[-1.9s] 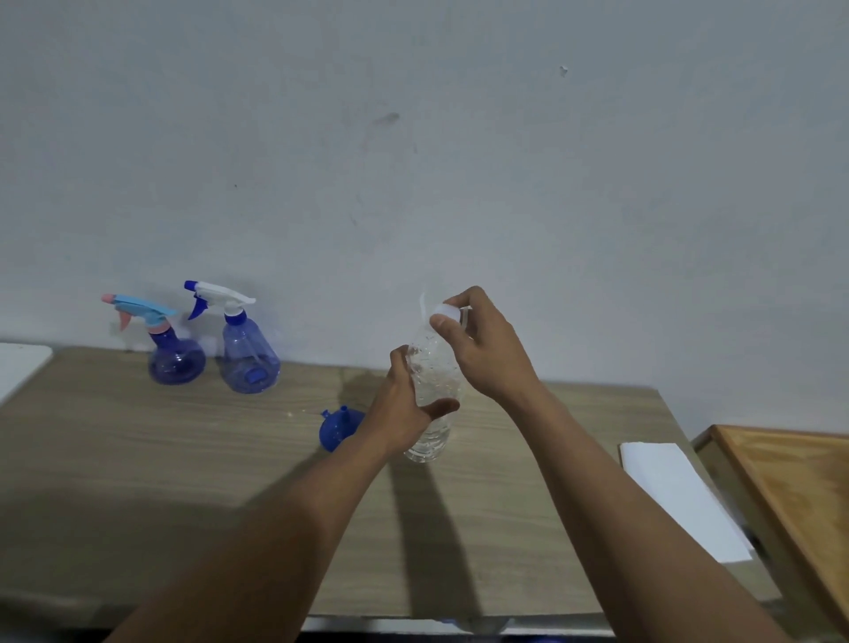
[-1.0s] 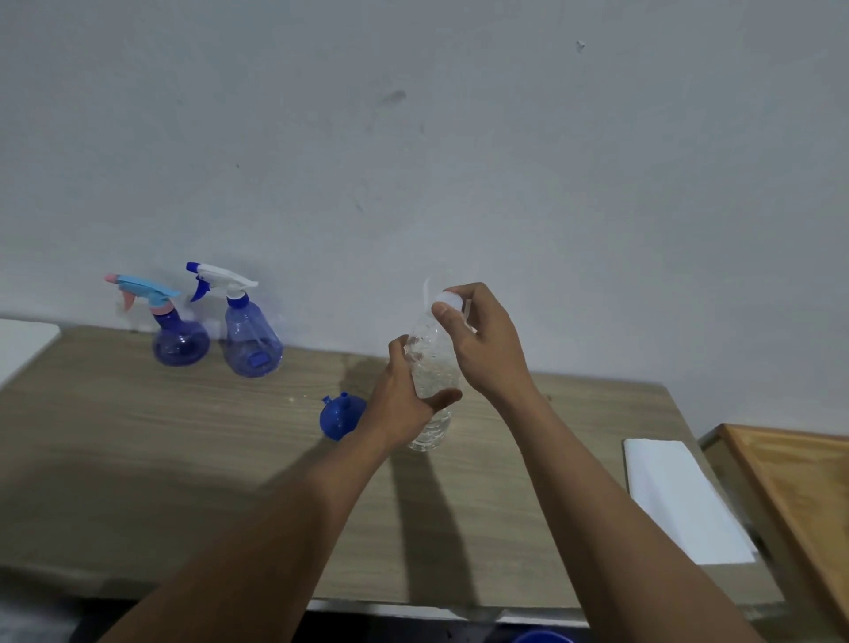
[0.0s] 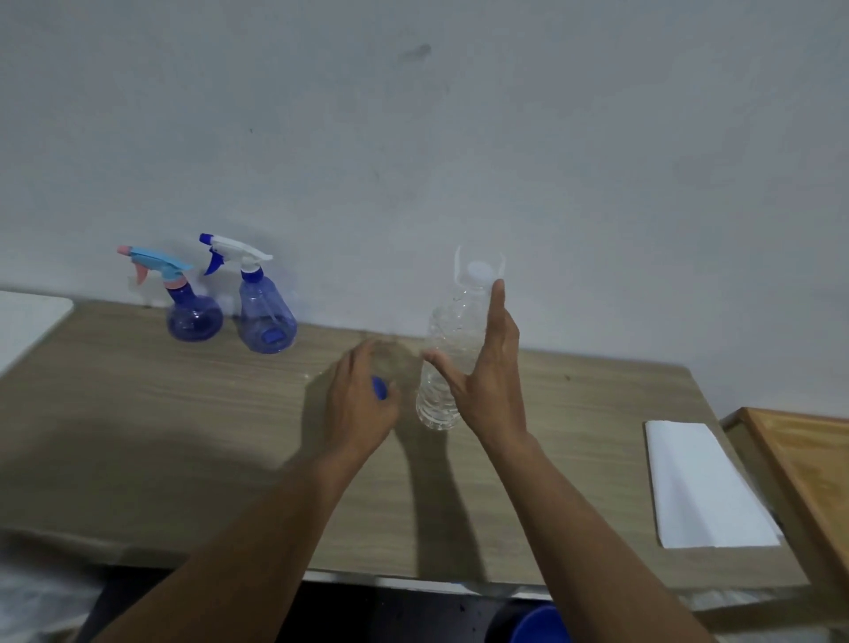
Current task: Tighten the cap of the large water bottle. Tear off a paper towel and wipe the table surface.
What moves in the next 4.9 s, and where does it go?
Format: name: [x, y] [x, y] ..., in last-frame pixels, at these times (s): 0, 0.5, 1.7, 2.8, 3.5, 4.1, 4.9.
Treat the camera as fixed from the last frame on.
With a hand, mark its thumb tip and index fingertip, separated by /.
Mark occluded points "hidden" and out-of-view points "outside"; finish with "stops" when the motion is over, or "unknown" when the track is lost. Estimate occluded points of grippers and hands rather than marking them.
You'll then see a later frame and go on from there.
large clear water bottle: [455, 347] [440, 325] [412, 287] stops
white bottle cap: [479, 270] [458, 253] [418, 216] stops
blue plastic funnel: [377, 387] [360, 376] [337, 343] stops
white paper towel sheet: hidden hidden hidden [710, 482] [741, 464] [779, 468] [843, 452]
left hand: [394, 385]/[375, 337] [368, 388]/[350, 360] [403, 354]/[407, 324] [645, 466]/[668, 454] [697, 442]/[699, 442] [789, 397]/[785, 398] outside
right hand: [423, 350]/[501, 281] [417, 330]/[484, 272] [473, 342]/[496, 330] [666, 518]/[685, 518] [783, 505]/[772, 507] outside outside

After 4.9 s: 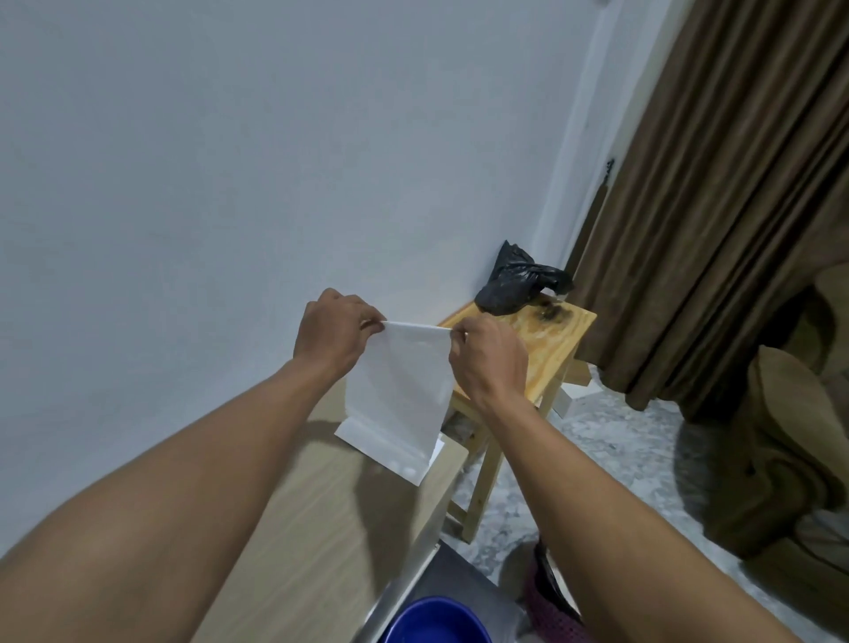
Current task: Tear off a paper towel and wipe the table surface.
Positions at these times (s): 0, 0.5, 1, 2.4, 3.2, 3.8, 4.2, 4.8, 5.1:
white paper towel sheet: [402, 384] [399, 372] [409, 375] outside outside outside outside outside outside
left hand: [378, 320]/[381, 321] [368, 312]/[373, 313] [376, 331]/[381, 337] outside unknown
right hand: [468, 341]/[458, 357] [464, 326]/[455, 341] [462, 353]/[451, 365] outside outside outside outside outside outside

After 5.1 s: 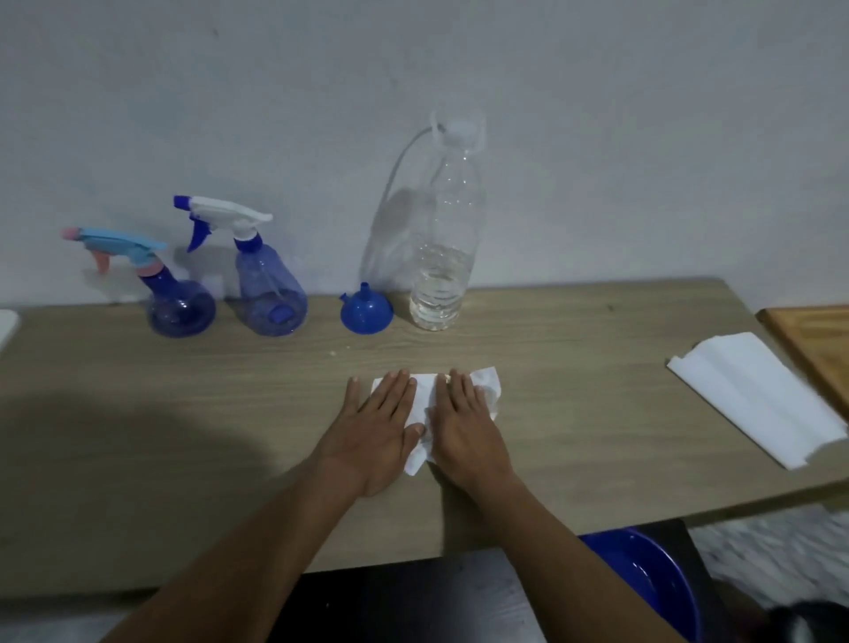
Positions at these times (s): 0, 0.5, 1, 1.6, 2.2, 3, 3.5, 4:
white paper towel sheet: [424, 412] [233, 438] [115, 498] [393, 493] [527, 514] outside outside outside
left hand: [417, 420]/[411, 375] [204, 455]/[221, 398] [74, 522]/[100, 456] [384, 510]/[367, 450] [511, 550]/[503, 479] outside outside outside
right hand: [431, 423]/[447, 395] [236, 442]/[266, 395] [113, 505]/[148, 448] [406, 504]/[413, 450] [560, 532]/[548, 492] outside outside outside

